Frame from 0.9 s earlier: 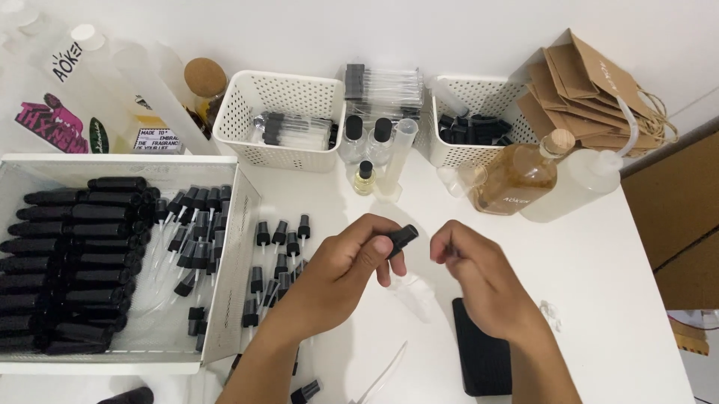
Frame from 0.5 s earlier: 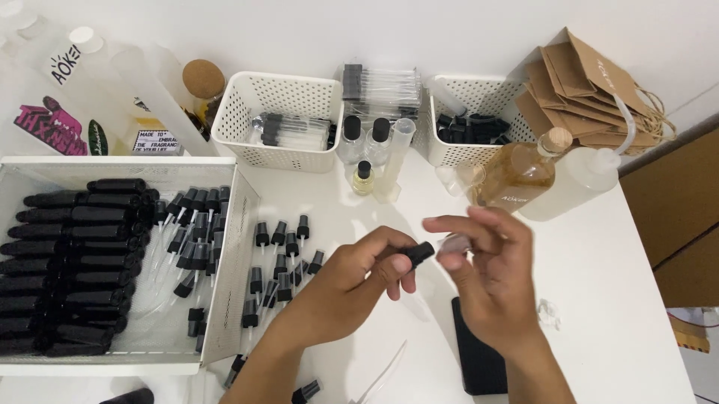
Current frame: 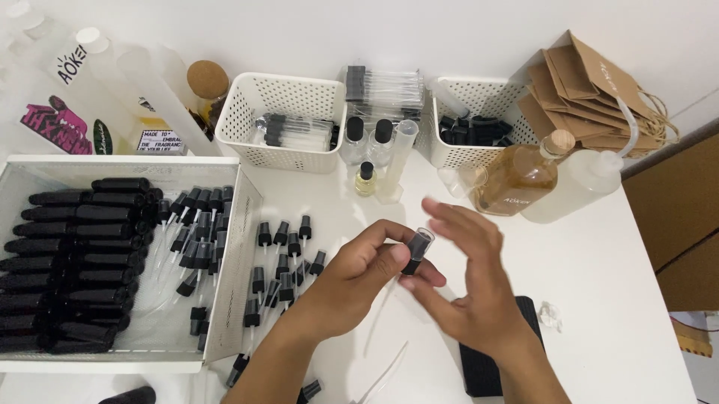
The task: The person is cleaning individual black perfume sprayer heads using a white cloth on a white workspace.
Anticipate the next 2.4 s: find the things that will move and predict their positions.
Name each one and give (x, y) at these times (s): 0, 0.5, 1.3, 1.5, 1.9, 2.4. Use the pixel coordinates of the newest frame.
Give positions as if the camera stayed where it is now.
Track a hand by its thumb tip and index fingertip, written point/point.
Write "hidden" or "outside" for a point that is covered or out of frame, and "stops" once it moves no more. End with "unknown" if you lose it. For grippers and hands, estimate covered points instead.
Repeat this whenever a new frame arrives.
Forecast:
black sprayer head with dip tube: (412, 258) (430, 282) (432, 275) (423, 262) (151, 238) (198, 232)
clear plastic sprayer cap: (421, 240) (437, 262) (436, 255) (428, 243) (135, 220) hidden
left hand: (404, 249)/(419, 253) (417, 294)/(433, 239) (414, 282)/(428, 235) (412, 291)/(419, 225) (152, 240)/(133, 209) (208, 235)/(192, 240)
right hand: (404, 280)/(435, 225) (430, 301)/(450, 242) (438, 289)/(447, 241) (429, 277)/(439, 258) (479, 281)/(483, 267) (480, 288)/(476, 279)

